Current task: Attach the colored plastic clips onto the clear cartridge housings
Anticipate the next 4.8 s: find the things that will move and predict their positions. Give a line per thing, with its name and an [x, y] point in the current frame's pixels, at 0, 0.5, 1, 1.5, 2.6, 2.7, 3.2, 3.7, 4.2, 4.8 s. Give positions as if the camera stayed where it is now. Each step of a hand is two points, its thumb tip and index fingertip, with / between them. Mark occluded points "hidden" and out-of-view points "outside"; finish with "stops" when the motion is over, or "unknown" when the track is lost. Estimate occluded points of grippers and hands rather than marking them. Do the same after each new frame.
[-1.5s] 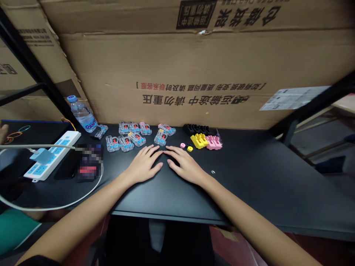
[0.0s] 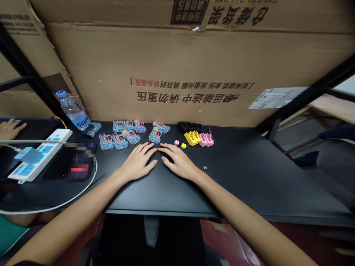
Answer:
clear cartridge housing with yellow tip: [131, 137] [131, 137] [136, 139] [143, 144] [143, 137] stops
yellow plastic clip: [190, 138] [190, 138] [190, 138] [189, 139] [163, 155] [161, 154] stops
small yellow round cap: hidden hidden hidden hidden hidden hidden [183, 144] [184, 144] [185, 144] [162, 152]
left hand: [156, 161]/[158, 149] [152, 142]/[153, 139] [140, 140]/[139, 139] [148, 146]/[149, 143] [160, 154]/[160, 149] [158, 152]/[160, 147] [158, 150]/[158, 145] [157, 150]/[158, 146] [158, 150]/[159, 146] [158, 149]/[156, 152]
right hand: [163, 157]/[156, 150] [163, 157]/[156, 150] [164, 157]/[157, 152] [193, 134]/[193, 133] [167, 152]/[165, 152] [178, 143]/[175, 144] [181, 145]/[188, 147] [183, 144]/[187, 146] [183, 145]/[186, 146] [164, 154]/[162, 155]

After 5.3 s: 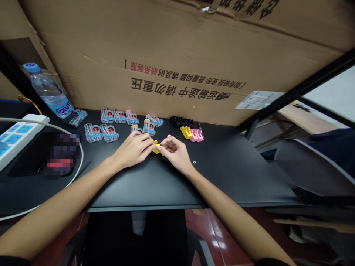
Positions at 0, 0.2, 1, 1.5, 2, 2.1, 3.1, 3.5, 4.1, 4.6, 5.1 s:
small yellow round cap: [158, 146] [158, 145] [157, 143] [155, 138] [155, 139] hidden hidden hidden hidden hidden hidden
small yellow round cap: hidden hidden hidden [176, 140] [177, 140] [176, 140] [162, 145] [162, 146] stops
left hand: [155, 146]/[154, 148] [155, 147]/[155, 148] [154, 145]/[154, 147] [153, 144]/[153, 143] [149, 145]/[157, 139] [148, 146]/[156, 144] [153, 148]/[160, 151] [154, 149]/[163, 154] [155, 151]/[163, 157] stops
right hand: [156, 147]/[160, 146] [156, 146]/[156, 144] [165, 142]/[162, 141] [173, 141]/[179, 142] [175, 140]/[179, 142] [175, 139]/[178, 141] [162, 143]/[162, 147] [162, 145]/[163, 149] [162, 150]/[166, 152] [162, 149]/[168, 152] [162, 149]/[160, 144]

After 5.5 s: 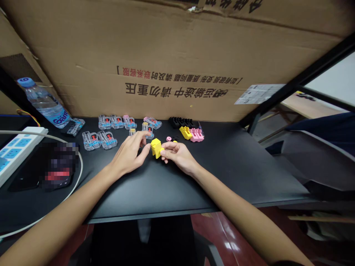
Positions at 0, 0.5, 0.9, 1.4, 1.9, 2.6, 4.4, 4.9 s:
clear cartridge housing with yellow tip: [133, 134] [133, 134] [135, 135] [136, 146] [138, 151] [137, 143] hidden [146, 130]
yellow plastic clip: [157, 149] [158, 147] [160, 150] [160, 151] [161, 148] [168, 141] [157, 140] [157, 139]
small yellow round cap: [161, 151] [161, 143] hidden hidden hidden hidden [152, 138] [153, 140]
left hand: [148, 145]/[151, 138] [153, 151]/[149, 153] [142, 140]/[138, 148] [137, 140]/[135, 146] [140, 158]/[144, 146] [144, 133]/[142, 137] unknown
right hand: [159, 154]/[160, 150] [162, 146]/[163, 144] [171, 136]/[169, 135] [161, 148]/[157, 144] [162, 152]/[156, 143] [165, 146]/[164, 133] [151, 138]/[150, 144] [152, 137]/[151, 142]

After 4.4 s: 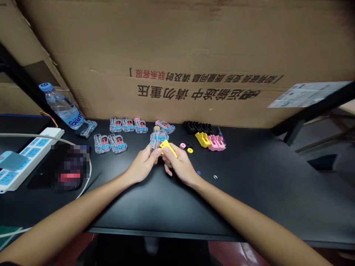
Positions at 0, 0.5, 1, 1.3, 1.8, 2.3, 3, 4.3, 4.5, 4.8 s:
right hand: [162, 147]/[161, 152] [164, 145]/[162, 150] [165, 144]/[162, 149] [164, 145]/[162, 151] [161, 148]/[162, 156] [165, 144]/[165, 152] [164, 142]/[165, 152] [167, 141]/[168, 151] [165, 143]/[165, 152] [165, 143]/[165, 152]

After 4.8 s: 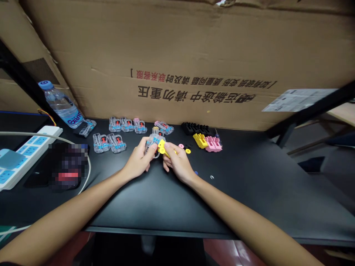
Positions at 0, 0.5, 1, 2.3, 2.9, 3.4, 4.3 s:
clear cartridge housing with yellow tip: [154, 143] [155, 144] [158, 139] [155, 136] [161, 135] stops
yellow plastic clip: [165, 149] [165, 149] [168, 145] [164, 141] [166, 141] [167, 138] [165, 142]
small yellow round cap: [161, 149] [161, 149] [165, 144] [160, 141] stops
right hand: [164, 143]/[164, 153] [163, 143]/[163, 152] [169, 140]/[165, 144] [168, 142]/[166, 142] [166, 145]/[165, 145] [168, 144]/[166, 146] [165, 147]/[163, 148]

